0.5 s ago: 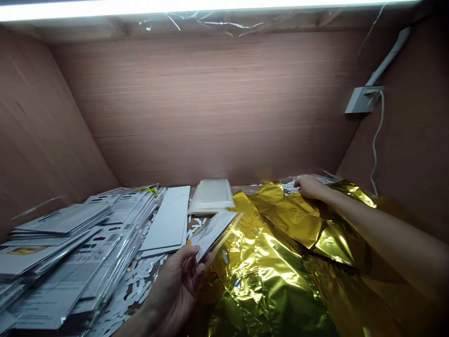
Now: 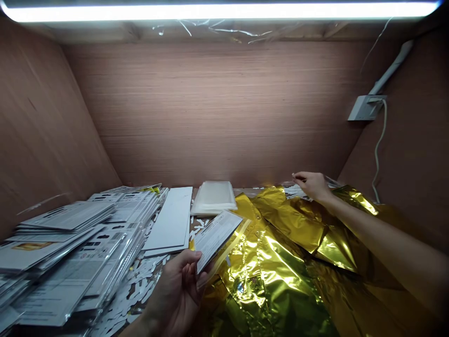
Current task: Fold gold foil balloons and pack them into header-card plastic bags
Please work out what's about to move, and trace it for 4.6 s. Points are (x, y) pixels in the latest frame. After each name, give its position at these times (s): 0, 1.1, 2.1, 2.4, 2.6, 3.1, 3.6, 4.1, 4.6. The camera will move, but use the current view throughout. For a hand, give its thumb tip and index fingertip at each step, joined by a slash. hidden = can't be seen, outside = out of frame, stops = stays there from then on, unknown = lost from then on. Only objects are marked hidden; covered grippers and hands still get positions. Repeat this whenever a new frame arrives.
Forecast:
clear bag with printed header card: (216, 239) (223, 257) (227, 268) (226, 254) (220, 260) (223, 263) (227, 262) stops
thin white straw: (297, 178) (282, 225) hidden hidden hidden hidden hidden hidden hidden
left hand: (204, 255)/(205, 249) (221, 283)/(221, 265) (246, 303)/(247, 306) (227, 280)/(221, 261) (211, 263)/(188, 222) (228, 289)/(231, 285) (230, 293)/(231, 287) stops
right hand: (293, 178)/(291, 179) (288, 218)/(297, 213) (273, 251)/(261, 239) (267, 265)/(255, 253) (255, 270)/(246, 264) (248, 300)/(243, 311) (244, 318)/(242, 328) (256, 250)/(255, 260) (244, 321)/(243, 333)

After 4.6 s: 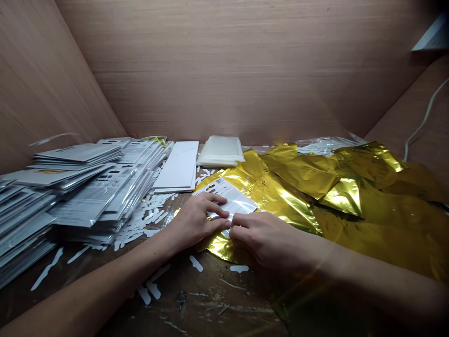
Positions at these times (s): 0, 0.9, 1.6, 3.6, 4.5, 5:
clear bag with printed header card: (230, 201) (230, 200) (232, 199) (243, 180) (242, 182) (239, 183)
left hand: (229, 222)/(231, 218) (235, 225)/(233, 215) (229, 227)/(228, 236) (113, 148)/(104, 152) (100, 149)/(95, 149) unknown
right hand: (241, 240)/(239, 247) (267, 211)/(255, 214) (257, 198)/(256, 202) (269, 174)/(265, 171) stops

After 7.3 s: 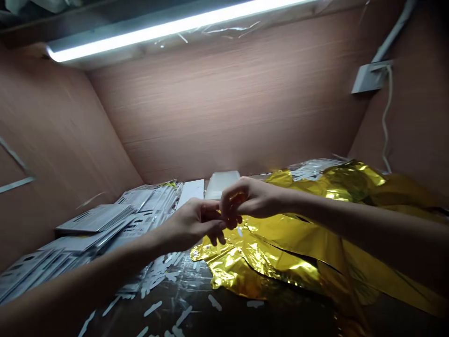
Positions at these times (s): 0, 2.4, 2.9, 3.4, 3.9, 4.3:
gold foil balloon: (281, 262) (296, 257) (295, 263) (274, 260) (264, 244) (257, 241)
left hand: (231, 224)/(238, 223) outside/(295, 315) (279, 336)/outside unknown
right hand: (234, 216)/(227, 221) (382, 245)/(384, 210) unknown

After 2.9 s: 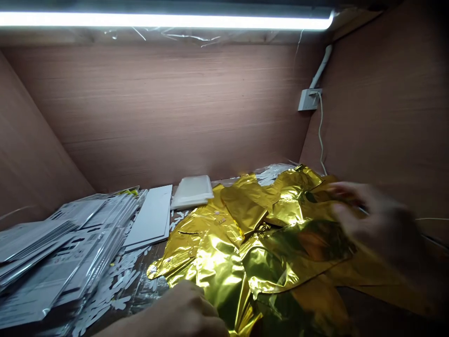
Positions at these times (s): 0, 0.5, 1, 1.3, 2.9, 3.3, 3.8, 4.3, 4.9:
gold foil balloon: (249, 267) (234, 265) (224, 251) (218, 248) (201, 260) (205, 253) (205, 253) (211, 247) (203, 249)

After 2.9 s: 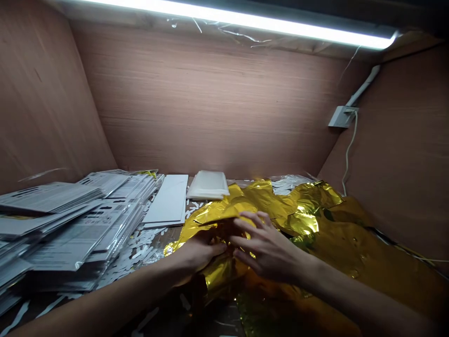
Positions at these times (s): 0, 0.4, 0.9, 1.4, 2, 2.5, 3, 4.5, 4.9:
gold foil balloon: (223, 248) (222, 243) (222, 244) (228, 239) (219, 239) (221, 245) (219, 248) (226, 242) (225, 243)
left hand: (232, 245)/(232, 239) (222, 240)/(216, 233) (218, 246)/(228, 238) (211, 291)/(243, 269) (198, 281)/(198, 246) (205, 304)/(229, 287) (205, 302)/(221, 299) (215, 296)/(223, 300) (211, 296)/(224, 298)
right hand: (236, 253)/(233, 247) (236, 226)/(235, 219) (235, 227)/(234, 216) (236, 227)/(237, 218) (235, 226)/(234, 215) (235, 225)/(234, 214) (235, 226)/(233, 214) (243, 212)/(245, 199) (241, 207)/(246, 203)

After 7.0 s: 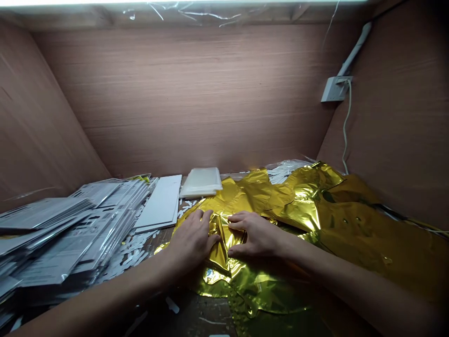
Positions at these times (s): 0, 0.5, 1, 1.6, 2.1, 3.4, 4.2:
gold foil balloon: (220, 242) (224, 247) (224, 247) (211, 252) (222, 242) (211, 244) (219, 250)
left hand: (216, 233)/(215, 220) (217, 251)/(226, 239) (220, 254)/(224, 253) (208, 248)/(207, 257) (209, 245)/(214, 231) (212, 265)/(217, 274) (211, 259)/(225, 253)
right hand: (227, 256)/(232, 241) (231, 244)/(223, 214) (231, 232)/(220, 230) (224, 258)/(212, 265) (237, 227)/(228, 219) (219, 236)/(215, 237) (225, 239)/(220, 237)

